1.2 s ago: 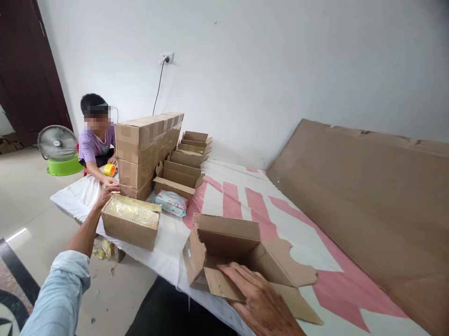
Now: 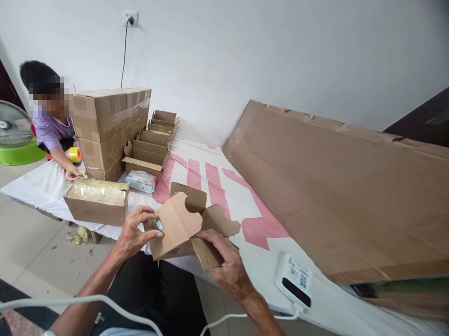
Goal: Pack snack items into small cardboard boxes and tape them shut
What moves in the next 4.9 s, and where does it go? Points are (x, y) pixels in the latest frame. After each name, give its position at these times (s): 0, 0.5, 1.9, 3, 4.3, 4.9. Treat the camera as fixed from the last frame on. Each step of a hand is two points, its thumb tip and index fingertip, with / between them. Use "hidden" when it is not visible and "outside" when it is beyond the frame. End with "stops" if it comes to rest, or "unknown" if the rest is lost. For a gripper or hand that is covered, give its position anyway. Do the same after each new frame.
empty small cardboard box with open flaps: (191, 227) (193, 228) (202, 237) stops
small white and blue sticker: (159, 224) (162, 226) (175, 234) stops
left hand: (164, 234)/(161, 220) (164, 229)/(164, 221) (175, 242)/(177, 232) (173, 242)/(178, 231) (175, 242)/(179, 233) (175, 237)/(178, 232)
right hand: (205, 252)/(195, 240) (209, 255)/(199, 241) (213, 261)/(208, 250) stops

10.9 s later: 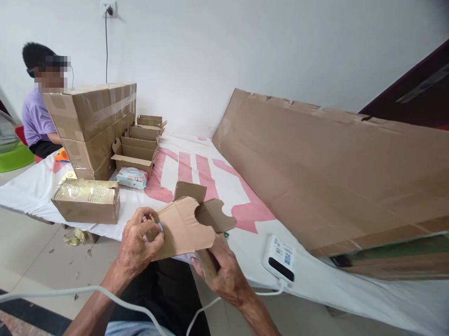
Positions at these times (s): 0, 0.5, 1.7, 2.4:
small white and blue sticker: (160, 227) (151, 223) (152, 227) (152, 230)
left hand: (157, 232)/(162, 235) (151, 235)/(156, 239) (150, 238)/(152, 242) (152, 234)/(154, 240)
right hand: (194, 253)/(189, 238) (189, 255)/(184, 246) stops

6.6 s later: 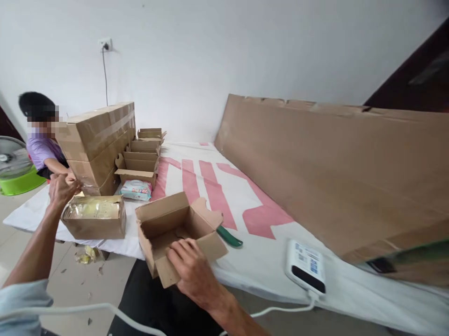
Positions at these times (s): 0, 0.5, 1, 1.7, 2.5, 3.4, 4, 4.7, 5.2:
empty small cardboard box with open flaps: (178, 237) (173, 232) (170, 232) (213, 173) (208, 181) stops
green utility knife: (229, 237) (229, 237) (229, 237) (229, 237) (229, 237) (215, 221) (213, 219) (213, 219) (213, 223)
light blue wipes pack: (136, 190) (136, 190) (136, 190) (136, 190) (136, 190) (139, 183) (143, 174) (145, 170) (144, 175)
left hand: (81, 181)/(75, 181) (158, 269)/(164, 250) (151, 262)/(153, 249) (132, 251)/(137, 243) (143, 247)/(145, 236) (147, 190)/(132, 182) (151, 178)/(145, 177) (155, 173)/(149, 172) (144, 208)/(146, 197)
right hand: (180, 264)/(166, 257) (168, 275)/(161, 245) (190, 271)/(190, 245) (228, 192)/(228, 190) (205, 204)/(201, 198) (214, 223)/(213, 219) (214, 221)/(212, 217) (214, 221)/(213, 216) (212, 224)/(215, 227)

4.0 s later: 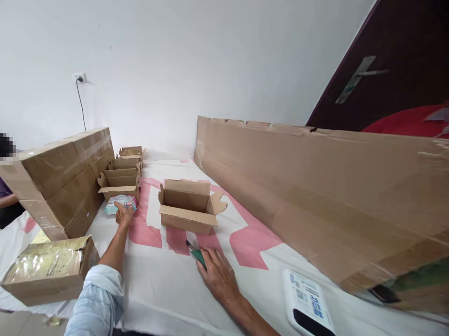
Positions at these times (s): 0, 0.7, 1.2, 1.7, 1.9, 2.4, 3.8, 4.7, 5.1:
yellow-taped cardboard box of snacks: (51, 271) (51, 271) (51, 271) (62, 268) (99, 276) (127, 285) (124, 296) (125, 300) (123, 299)
green utility knife: (198, 256) (198, 256) (198, 261) (196, 254) (196, 255) (197, 257) (168, 262) (97, 300) (91, 298)
left hand: (130, 207)/(124, 207) (134, 202)/(128, 201) (111, 257)/(113, 242) (31, 255)/(31, 252) (71, 264)/(71, 252) (89, 270)/(102, 258) (83, 315)/(96, 276) (86, 319)/(98, 282) (86, 319)/(99, 285)
right hand: (200, 257)/(197, 251) (200, 257)/(198, 251) (198, 261)/(202, 264) (197, 255)/(198, 255) (197, 256)/(199, 255) (199, 259)/(200, 259) (167, 267)/(170, 257) (112, 294)/(106, 295) (107, 291)/(114, 287)

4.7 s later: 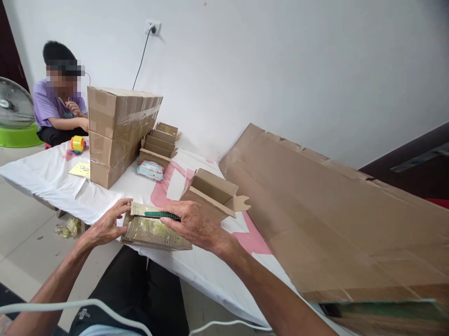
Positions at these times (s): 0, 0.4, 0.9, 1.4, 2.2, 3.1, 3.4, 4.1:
yellow-taped cardboard box of snacks: (156, 229) (155, 228) (158, 227) (158, 226) (158, 225) (156, 222) (156, 219) (155, 218)
green utility knife: (161, 215) (151, 213) (161, 215) (180, 221) (239, 232) (204, 241) (205, 233) (201, 237)
left hand: (127, 228)/(139, 210) (129, 228)/(140, 212) (129, 226)/(141, 213) (133, 224)/(142, 212) (138, 226)/(144, 206) (142, 231)/(145, 196) (146, 219)/(144, 197) (144, 210)/(143, 194)
right hand: (163, 218)/(154, 218) (155, 216)/(157, 216) (168, 218)/(166, 215) (189, 222)/(188, 221) (243, 234)/(231, 231) (206, 245)/(205, 237) (198, 226)/(195, 219) (200, 241)/(204, 233)

